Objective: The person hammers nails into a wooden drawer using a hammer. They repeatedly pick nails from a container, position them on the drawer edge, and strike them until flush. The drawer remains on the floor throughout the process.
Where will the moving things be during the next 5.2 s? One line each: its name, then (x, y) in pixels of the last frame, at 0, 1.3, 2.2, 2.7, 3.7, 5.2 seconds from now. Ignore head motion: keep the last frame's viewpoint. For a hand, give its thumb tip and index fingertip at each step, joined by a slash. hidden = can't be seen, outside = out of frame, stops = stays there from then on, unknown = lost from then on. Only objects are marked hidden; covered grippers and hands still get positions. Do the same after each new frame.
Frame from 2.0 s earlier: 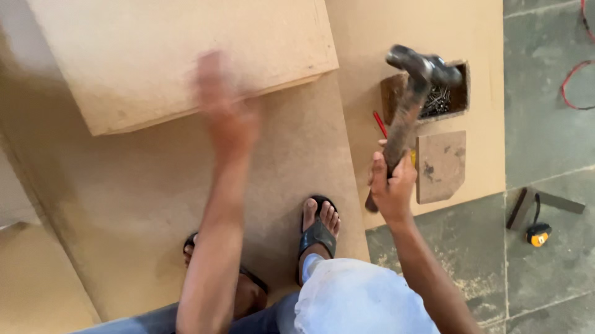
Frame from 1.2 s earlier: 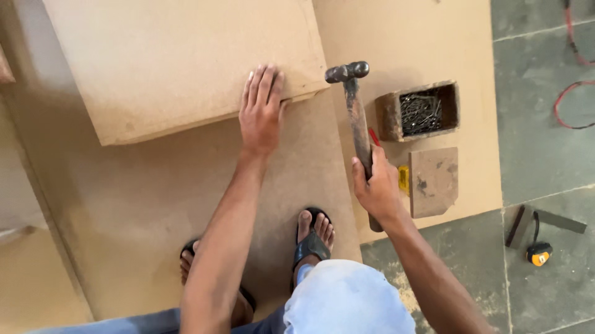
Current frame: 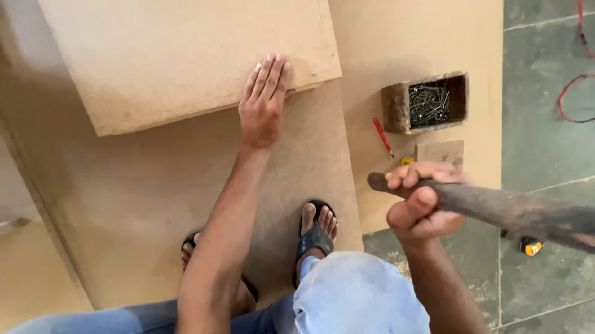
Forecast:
ball-peen hammer with wooden handle: (521, 212) (505, 231) (356, 127) (354, 131) (346, 128) (340, 174)
left hand: (288, 89)/(288, 65) (293, 94)/(287, 68) (294, 89)/(288, 63) (296, 94)/(291, 68) (294, 93)/(289, 68) (276, 101)/(251, 61)
right hand: (397, 173)/(392, 172) (399, 186)/(402, 175) (351, 153)/(363, 151) (353, 150)/(363, 147) (344, 155)/(359, 153) (345, 183)/(356, 165)

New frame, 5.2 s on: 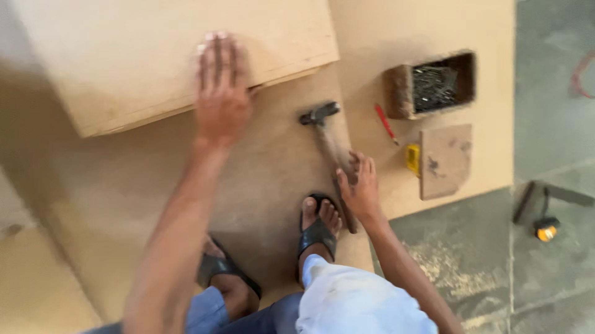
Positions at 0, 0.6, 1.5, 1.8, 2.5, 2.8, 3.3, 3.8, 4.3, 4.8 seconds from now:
small steel nail: hidden hidden hidden hidden hidden hidden (440, 69) (245, 144) (165, 164) (146, 168)
left hand: (266, 85)/(236, 41) (155, 75)/(150, 65) (246, 159)/(243, 150) (243, 160)/(241, 151) (254, 157)/(253, 147) (263, 158)/(263, 146) (267, 155)/(267, 144) (239, 151)/(235, 144) (169, 170)/(164, 162) (151, 177)/(146, 172)
right hand: (343, 170)/(354, 151) (417, 91)/(423, 83) (447, 73)/(446, 68) (454, 75)/(454, 70) (442, 73)/(444, 64) (451, 84)/(450, 79) (440, 74)/(443, 64) (255, 141)/(257, 133) (155, 138)/(135, 115) (149, 111)/(127, 70)

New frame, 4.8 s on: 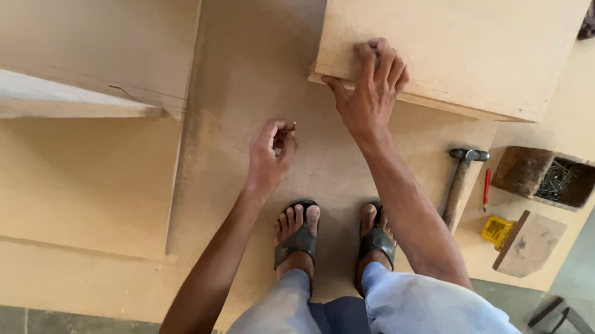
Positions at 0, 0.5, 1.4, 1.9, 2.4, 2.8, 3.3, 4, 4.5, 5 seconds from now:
ball-peen hammer with wooden handle: (453, 199) (453, 199) (453, 199) (422, 192) (384, 141) (377, 128) (372, 134) (366, 154) (367, 147) (362, 172)
small steel nail: (294, 126) (304, 123) (292, 71) (309, 63) (307, 61) (304, 63) (303, 63) (303, 62) (278, 54) (329, 59)
left hand: (292, 136)/(291, 129) (302, 128)/(301, 124) (294, 90)/(301, 80) (308, 83)/(310, 68) (307, 81)/(309, 65) (303, 82)/(306, 66) (304, 81)/(306, 66) (307, 81)/(303, 69) (287, 70)/(291, 61) (327, 64)/(326, 57)
right hand: (329, 83)/(360, 47) (344, 90)/(382, 57) (452, 155)/(465, 144) (412, 197)/(426, 177) (351, 146)/(353, 125) (348, 133)/(350, 111) (343, 137)/(345, 115) (335, 156)/(340, 136) (328, 126)/(335, 109) (358, 179)/(367, 172)

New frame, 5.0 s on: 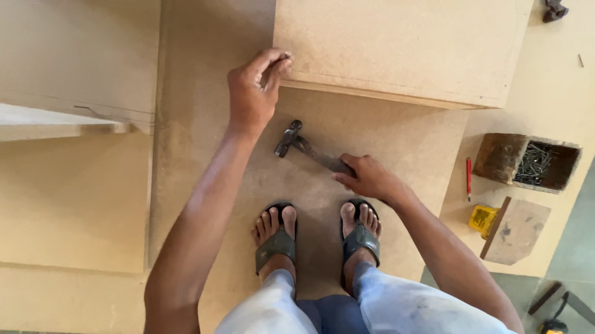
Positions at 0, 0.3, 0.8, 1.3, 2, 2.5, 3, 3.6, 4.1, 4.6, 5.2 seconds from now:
ball-peen hammer with wooden handle: (339, 167) (343, 168) (345, 169) (351, 169) (369, 117) (363, 109) (360, 104) (358, 111) (376, 101) (393, 127) (380, 108)
small steel nail: (288, 58) (288, 64) (288, 63) (287, 65) (288, 66) (290, 67) (291, 68) (289, 73) (288, 77) (287, 73) (290, 71)
left hand: (287, 63)/(285, 56) (288, 66)/(283, 60) (287, 66)/(283, 60) (285, 69)/(283, 63) (284, 70)/(283, 64) (286, 71)/(286, 64) (287, 75)/(285, 70) (287, 80)/(284, 74) (286, 80)/(285, 75) (285, 79)/(283, 75) (277, 87)/(276, 40)
right hand: (337, 175)/(345, 167) (339, 179)/(349, 174) (343, 182)/(350, 174) (347, 181)/(353, 176) (372, 156)/(377, 146) (371, 143)/(380, 128) (373, 140)/(385, 115) (373, 146)/(386, 125) (386, 147)/(400, 123) (375, 151)/(388, 138) (378, 139)/(392, 128)

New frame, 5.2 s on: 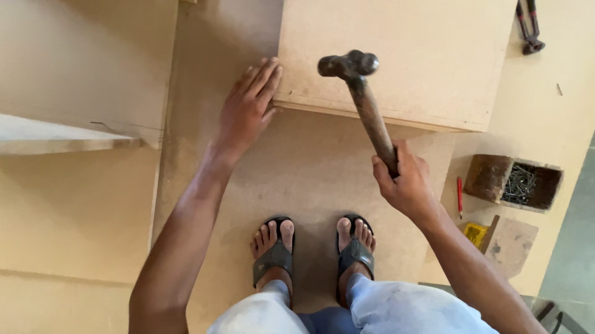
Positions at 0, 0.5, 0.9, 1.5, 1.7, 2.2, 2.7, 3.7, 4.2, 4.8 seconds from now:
ball-peen hammer with wooden handle: (376, 130) (384, 124) (357, 131) (461, 148) (346, 133) (359, 128) (442, 146) (378, 141) (345, 137) (468, 187)
right hand: (374, 158)/(386, 148) (383, 157)/(396, 147) (365, 159)/(381, 151) (385, 170)/(393, 170) (358, 160)/(371, 148) (368, 158)/(379, 150) (384, 172)/(394, 171) (365, 165)/(373, 159) (354, 157)/(365, 149) (389, 188)/(397, 176)

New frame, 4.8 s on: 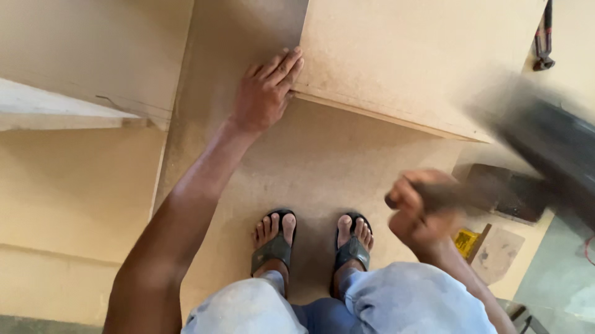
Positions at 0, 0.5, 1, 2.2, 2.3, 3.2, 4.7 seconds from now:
ball-peen hammer with wooden handle: (483, 195) (404, 120) (397, 119) (354, 125) (420, 135) (429, 161) (376, 118)
left hand: (291, 93)/(300, 61) (285, 89)/(296, 59) (346, 140)/(352, 103) (332, 129)/(341, 101) (327, 130)/(340, 101) (330, 127)/(344, 95) (307, 117)/(314, 90)
right hand: (403, 189)/(412, 178) (397, 155)/(409, 150) (383, 153)/(393, 149) (358, 164)/(371, 155) (379, 175)/(391, 166) (369, 171)/(370, 167) (368, 132)/(373, 137)

